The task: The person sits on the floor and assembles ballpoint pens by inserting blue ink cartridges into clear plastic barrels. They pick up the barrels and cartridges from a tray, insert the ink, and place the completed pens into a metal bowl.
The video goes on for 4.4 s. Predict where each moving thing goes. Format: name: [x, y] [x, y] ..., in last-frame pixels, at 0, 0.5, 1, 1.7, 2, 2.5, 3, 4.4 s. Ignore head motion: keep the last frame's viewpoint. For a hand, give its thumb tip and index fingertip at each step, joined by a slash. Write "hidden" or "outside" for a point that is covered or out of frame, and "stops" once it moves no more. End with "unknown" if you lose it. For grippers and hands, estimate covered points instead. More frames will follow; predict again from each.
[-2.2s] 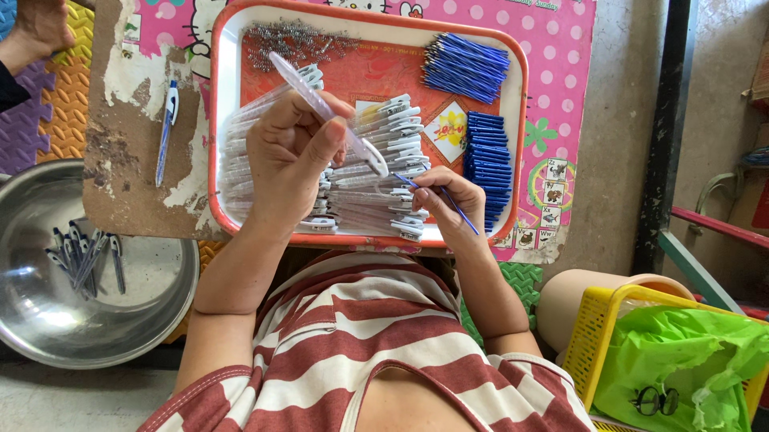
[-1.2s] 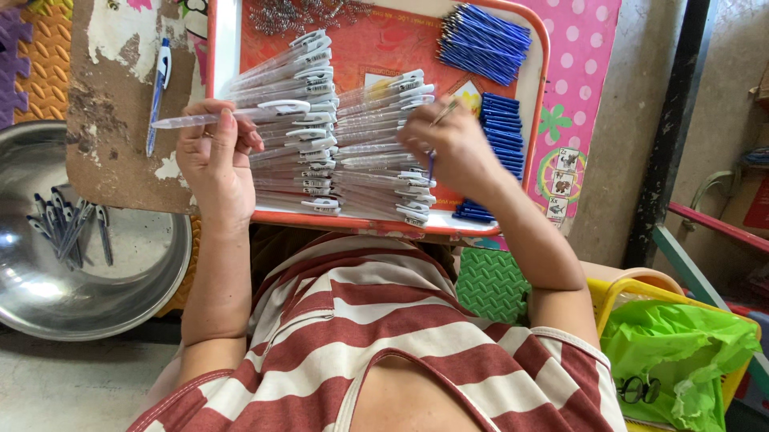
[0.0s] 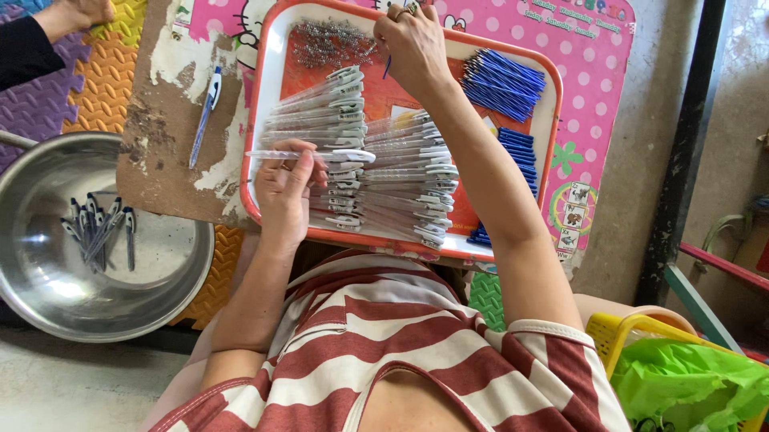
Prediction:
clear pen barrel with white clip: [310, 156] [347, 161] hidden hidden hidden hidden hidden hidden
thin blue ink cartridge: [388, 64] [435, 192] [455, 225] [511, 229] [479, 210] [511, 236] [506, 231] [514, 195]
clear ballpoint pen with white clip: [205, 116] [205, 116] [205, 116] [213, 127] [313, 160] [408, 209] [431, 227] [437, 252]
blue pen plunger: [217, 70] [217, 70] [217, 70] [161, 70] [284, 105] [408, 166] [444, 190] [474, 201]
left hand: [309, 155]/[311, 153] [355, 169]/[360, 153] [155, 141]/[152, 127] [216, 140]/[211, 115] [322, 178]/[316, 145] [412, 235]/[414, 200] [428, 256]/[429, 215] [426, 264]/[447, 243]
right hand: [387, 39]/[383, 41] [388, 171]/[384, 157] [426, 201]/[426, 190] [481, 234]/[490, 229] [451, 228]/[463, 216] [445, 233]/[469, 231] [441, 231]/[465, 229] [503, 171]/[464, 187]

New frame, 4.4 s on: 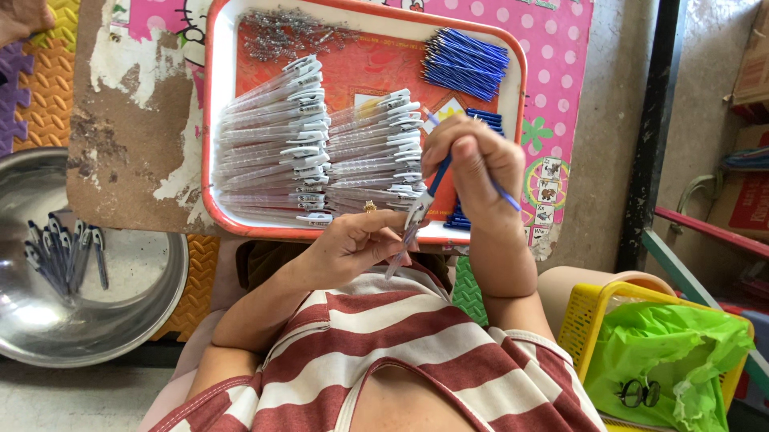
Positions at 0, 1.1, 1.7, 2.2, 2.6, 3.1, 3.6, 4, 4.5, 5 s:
thin blue ink cartridge: [478, 164] [524, 220] [471, 208] [444, 214] [455, 215] [452, 225] [498, 114] [497, 81] [459, 157] [419, 173]
clear ballpoint pen with white clip: [408, 233] [400, 228] [392, 213] [349, 165] [277, 125] [361, 192] [312, 80] outside [376, 123] hidden
left hand: [400, 246]/[420, 222] [387, 241]/[404, 214] [356, 219]/[400, 200] [349, 167]/[349, 159] [276, 124]/[291, 114] [371, 184]/[375, 185] [332, 52]/[312, 58] outside [392, 141]/[366, 90] outside
right hand: [463, 140]/[428, 162] [502, 192]/[504, 185] [442, 194]/[431, 185] [418, 200]/[408, 194] [422, 197]/[415, 194] [423, 193]/[418, 174] [484, 80]/[487, 89] [483, 56]/[486, 47] [418, 137]/[416, 128] [395, 144]/[388, 140]

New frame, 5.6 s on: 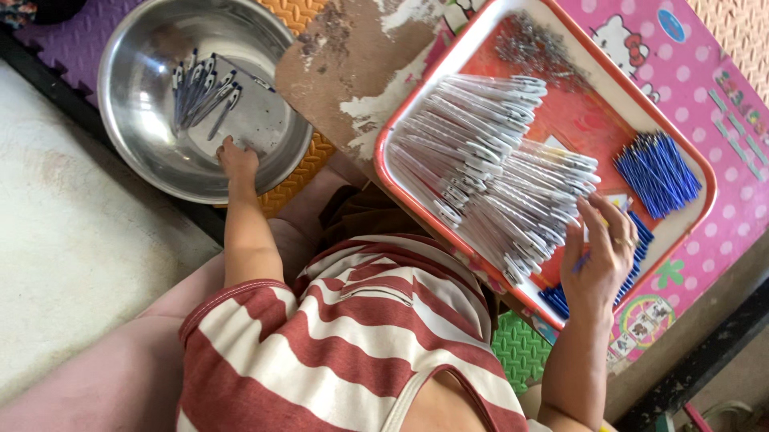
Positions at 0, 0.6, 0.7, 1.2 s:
thin blue ink cartridge: [585, 256] [615, 242] [612, 229] [613, 223]
assembled blue ballpoint pen: [225, 113] [234, 97] [236, 94] [249, 102]
left hand: [245, 147]/[228, 136] [240, 122]/[220, 95] [237, 122]/[231, 101] [255, 129]/[237, 113]
right hand: [574, 222]/[579, 202] [607, 210]/[600, 195] [599, 203]/[596, 189] [597, 197]/[593, 182]

